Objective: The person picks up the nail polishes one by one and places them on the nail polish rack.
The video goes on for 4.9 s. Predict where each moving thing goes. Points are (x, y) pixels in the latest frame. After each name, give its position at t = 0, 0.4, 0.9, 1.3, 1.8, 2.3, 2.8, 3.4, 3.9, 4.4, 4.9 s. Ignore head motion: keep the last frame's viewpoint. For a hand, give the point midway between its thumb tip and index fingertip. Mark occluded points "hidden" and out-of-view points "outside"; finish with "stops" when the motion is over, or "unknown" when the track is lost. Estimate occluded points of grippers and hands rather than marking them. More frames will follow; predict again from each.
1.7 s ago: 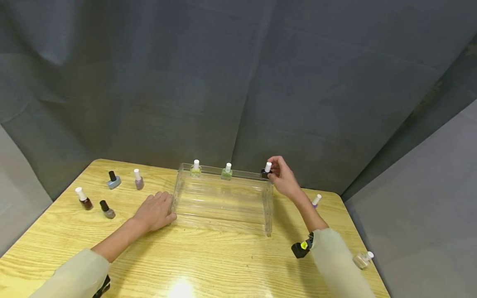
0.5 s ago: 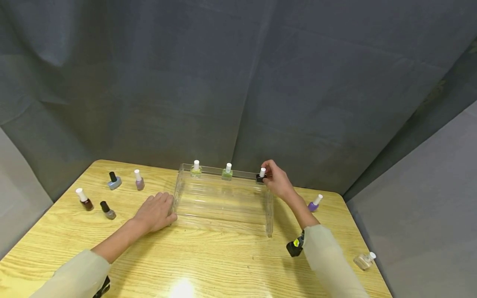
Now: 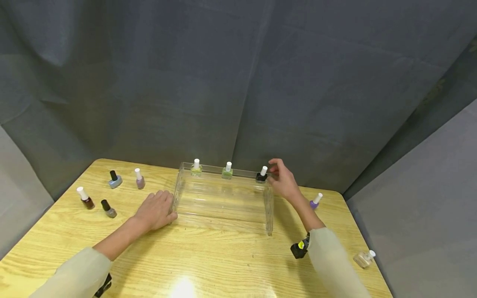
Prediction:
bright purple nail polish with white cap: (316, 202) (316, 202) (316, 202) (316, 202) (315, 201) (314, 201) (316, 203) (313, 197) (301, 188) (276, 182) (249, 178)
right hand: (275, 170) (293, 179) (319, 189) (323, 195) (318, 196) (316, 198) (320, 200) (318, 193) (306, 184) (282, 179) (256, 175)

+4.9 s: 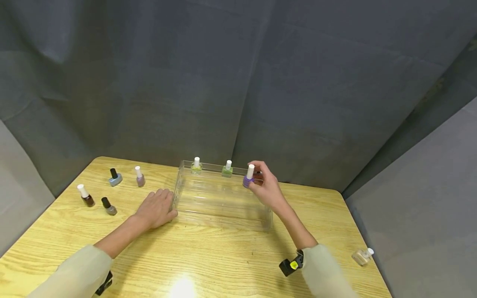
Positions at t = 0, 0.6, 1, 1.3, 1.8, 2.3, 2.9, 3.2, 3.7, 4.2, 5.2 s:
bright purple nail polish with white cap: (249, 176) (216, 174) (197, 175) (195, 174) (194, 177) stops
right hand: (256, 173) (224, 171) (207, 171) (204, 171) (202, 173) (204, 174) (208, 175) (214, 175) (232, 178) (274, 185) (349, 211)

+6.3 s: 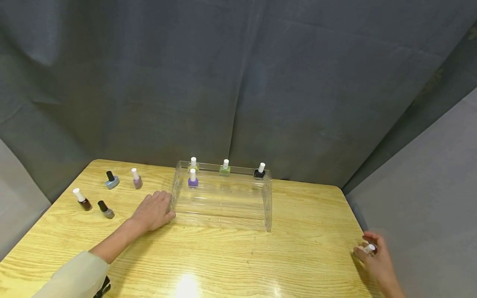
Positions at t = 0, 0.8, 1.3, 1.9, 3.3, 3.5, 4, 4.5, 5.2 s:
clear nail polish with white cap: (366, 251) (361, 250) (352, 236) (329, 217) (252, 188) (245, 185) (232, 180) (227, 180) (223, 182)
right hand: (363, 237) (364, 245) (355, 229) (332, 214) (257, 186) (251, 183) (239, 178) (233, 177) (232, 180)

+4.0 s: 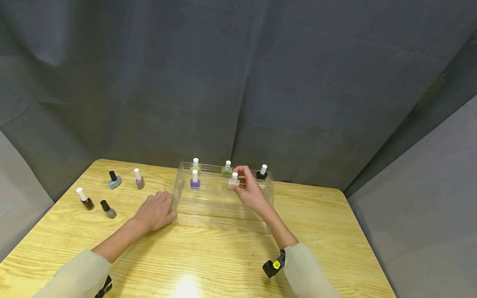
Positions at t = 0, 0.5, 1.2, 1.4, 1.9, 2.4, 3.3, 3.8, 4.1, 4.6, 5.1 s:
right hand: (241, 179) (235, 178) (233, 181) (233, 181) (234, 181) (234, 181) (253, 182) (277, 207) (276, 218) stops

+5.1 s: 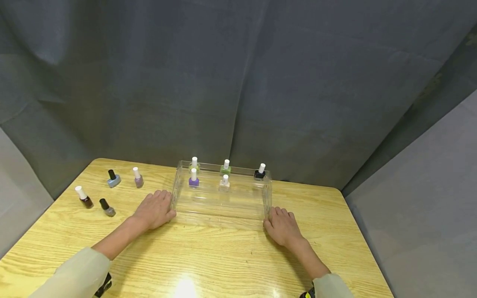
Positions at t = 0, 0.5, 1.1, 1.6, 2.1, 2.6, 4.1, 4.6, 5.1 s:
gray nail polish with black cap: (107, 208) (107, 208) (107, 208) (107, 208) (107, 208) (109, 209) (188, 197) (235, 193) (253, 183)
left hand: (180, 207) (180, 207) (153, 189) (123, 201) (123, 205) (123, 206) (197, 196) (243, 192) (260, 183)

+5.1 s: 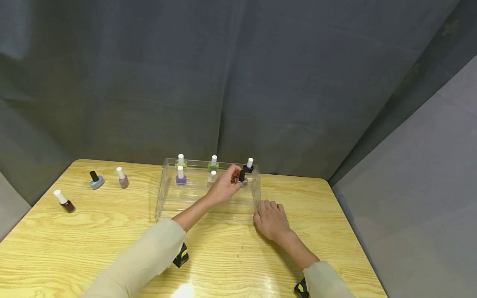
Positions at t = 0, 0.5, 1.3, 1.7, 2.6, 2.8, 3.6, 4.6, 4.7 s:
left hand: (249, 178) (254, 180) (254, 180) (241, 181) (107, 182) (86, 184) (80, 194) stops

